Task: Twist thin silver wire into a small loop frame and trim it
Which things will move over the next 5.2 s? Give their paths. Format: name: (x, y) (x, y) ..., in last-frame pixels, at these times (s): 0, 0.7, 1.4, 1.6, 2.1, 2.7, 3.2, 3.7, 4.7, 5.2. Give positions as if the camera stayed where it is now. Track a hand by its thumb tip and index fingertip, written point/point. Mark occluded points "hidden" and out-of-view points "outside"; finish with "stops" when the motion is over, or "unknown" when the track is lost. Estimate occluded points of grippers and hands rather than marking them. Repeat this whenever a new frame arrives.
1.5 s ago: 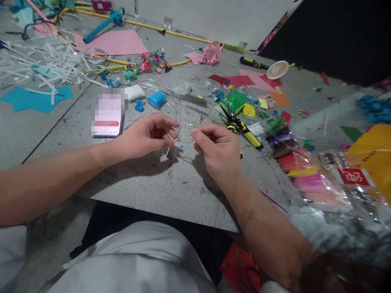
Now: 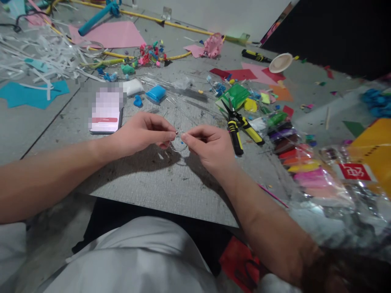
thin silver wire loop: (178, 142) (179, 138) (180, 136) (179, 136) (179, 134) (179, 133) (179, 135) (179, 136) (178, 141) (180, 141)
right hand: (179, 136)/(182, 141) (186, 129)/(186, 134) (185, 128)/(186, 133) (183, 128)/(185, 132) (185, 125)/(187, 134) (185, 125)/(186, 134) (186, 127)/(186, 135) (186, 128)/(187, 135) (184, 134)/(186, 138) (187, 134)/(189, 137)

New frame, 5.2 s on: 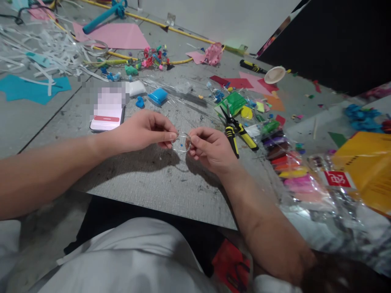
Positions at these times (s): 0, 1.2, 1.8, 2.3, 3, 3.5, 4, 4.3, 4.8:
thin silver wire loop: (181, 143) (181, 146) (180, 147) (180, 149) (181, 141) (182, 137) (180, 132) (180, 137) (178, 144)
yellow and black snips: (234, 129) (234, 129) (234, 129) (234, 129) (234, 128) (270, 103) (241, 127) (231, 147) (215, 158)
left hand: (181, 139)/(176, 140) (178, 142)/(175, 142) (177, 145)/(175, 142) (177, 145)/(176, 143) (177, 140)/(174, 136) (180, 134)/(170, 133) (179, 131)/(168, 129) (182, 136)/(169, 131) (179, 140)/(172, 134)
right hand: (189, 137)/(189, 140) (187, 141)/(188, 138) (186, 144)/(188, 144) (184, 142)/(187, 146) (230, 144)/(240, 142) (255, 123)/(263, 121) (233, 144)/(239, 127) (233, 159)/(220, 142) (220, 168)/(207, 154)

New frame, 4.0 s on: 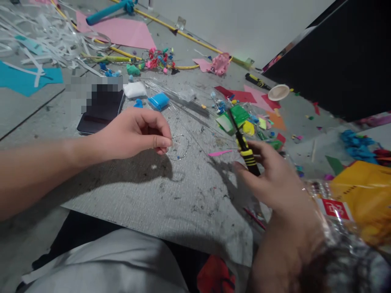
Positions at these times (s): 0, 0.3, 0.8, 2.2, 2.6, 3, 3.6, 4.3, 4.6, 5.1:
thin silver wire loop: (178, 147) (176, 154) (173, 163) (175, 165) (174, 165) (173, 167) (173, 167) (179, 161) (179, 173) (180, 178)
yellow and black snips: (244, 146) (232, 168) (213, 178) (210, 177) (208, 177) (208, 179) (207, 179) (216, 162) (220, 155) (220, 155)
left hand: (177, 146)/(164, 142) (179, 153)/(165, 145) (175, 159)/(168, 151) (179, 162)/(167, 153) (177, 163)/(167, 155) (178, 163)/(167, 155) (177, 160)/(166, 154) (178, 159)/(168, 153) (179, 173)/(168, 168) (176, 174)/(170, 170)
right hand: (233, 163)/(242, 145) (232, 180)/(219, 160) (217, 188)/(204, 171) (210, 187)/(200, 174) (207, 187)/(200, 176) (201, 190)/(199, 180) (200, 191)/(199, 180) unknown

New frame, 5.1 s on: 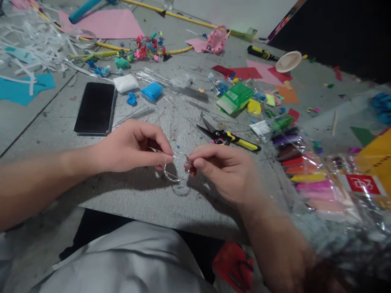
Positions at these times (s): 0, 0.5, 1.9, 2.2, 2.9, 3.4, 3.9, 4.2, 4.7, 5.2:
thin silver wire loop: (177, 167) (178, 163) (179, 166) (178, 168) (184, 176) (177, 156) stops
left hand: (173, 163)/(167, 160) (175, 162)/(168, 154) (176, 163)/(181, 153) (175, 163)/(179, 156) (179, 176)/(182, 166) (172, 154)/(173, 146) (170, 156)/(175, 147) (171, 157)/(175, 147) (173, 155)/(175, 145) (175, 154)/(175, 144)
right hand: (189, 160)/(188, 161) (189, 157)/(188, 161) (190, 163)/(189, 167) (188, 163)/(188, 168) (188, 169)/(191, 175) (188, 154)/(187, 156) (184, 151)/(182, 154) (184, 149)/(183, 151) (184, 149)/(183, 149) (179, 147)/(182, 150)

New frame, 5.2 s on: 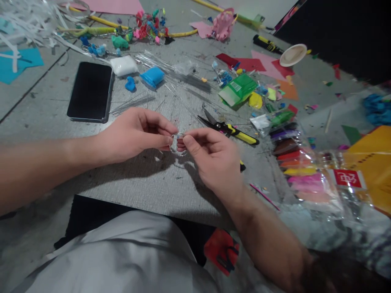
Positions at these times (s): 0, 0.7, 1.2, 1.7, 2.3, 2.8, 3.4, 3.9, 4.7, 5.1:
thin silver wire loop: (178, 145) (177, 145) (177, 146) (178, 146) (177, 149) (176, 153) (175, 156) (176, 145) (178, 141) (175, 141)
left hand: (176, 143)/(176, 133) (174, 146)/(175, 138) (172, 147)/(176, 140) (179, 149)/(176, 142) (178, 152)/(175, 145) (177, 154)/(177, 150) (173, 159)/(177, 154) (173, 149)/(173, 147) (174, 144)/(172, 138) (172, 148)/(172, 141)
right hand: (181, 136)/(183, 139) (181, 136)/(181, 143) (179, 136)/(181, 143) (178, 135)/(181, 142) (180, 139)/(181, 144) (179, 149)/(183, 148) (180, 155)/(184, 150) (181, 144)/(180, 140) (176, 147)/(174, 136) (173, 151)/(171, 137)

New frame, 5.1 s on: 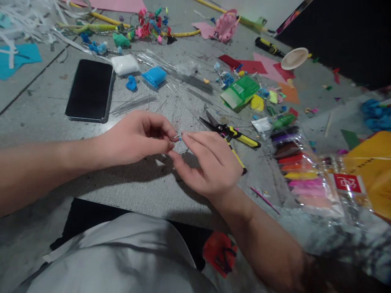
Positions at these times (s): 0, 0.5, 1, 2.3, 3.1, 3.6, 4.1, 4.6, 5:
left hand: (174, 150)/(174, 143) (174, 148)/(175, 142) (174, 151)/(175, 142) (176, 146)/(176, 143) (181, 145)/(176, 148) (182, 148)/(174, 147) (177, 148)/(172, 149) (180, 146)/(174, 148) (182, 141)/(174, 142)
right hand: (175, 153)/(174, 139) (177, 153)/(177, 133) (175, 150)/(178, 139) (184, 140)/(179, 138) (182, 142)/(176, 140) (185, 142)/(178, 143) (183, 143)/(175, 143) (182, 145)/(174, 146) (189, 137)/(182, 134)

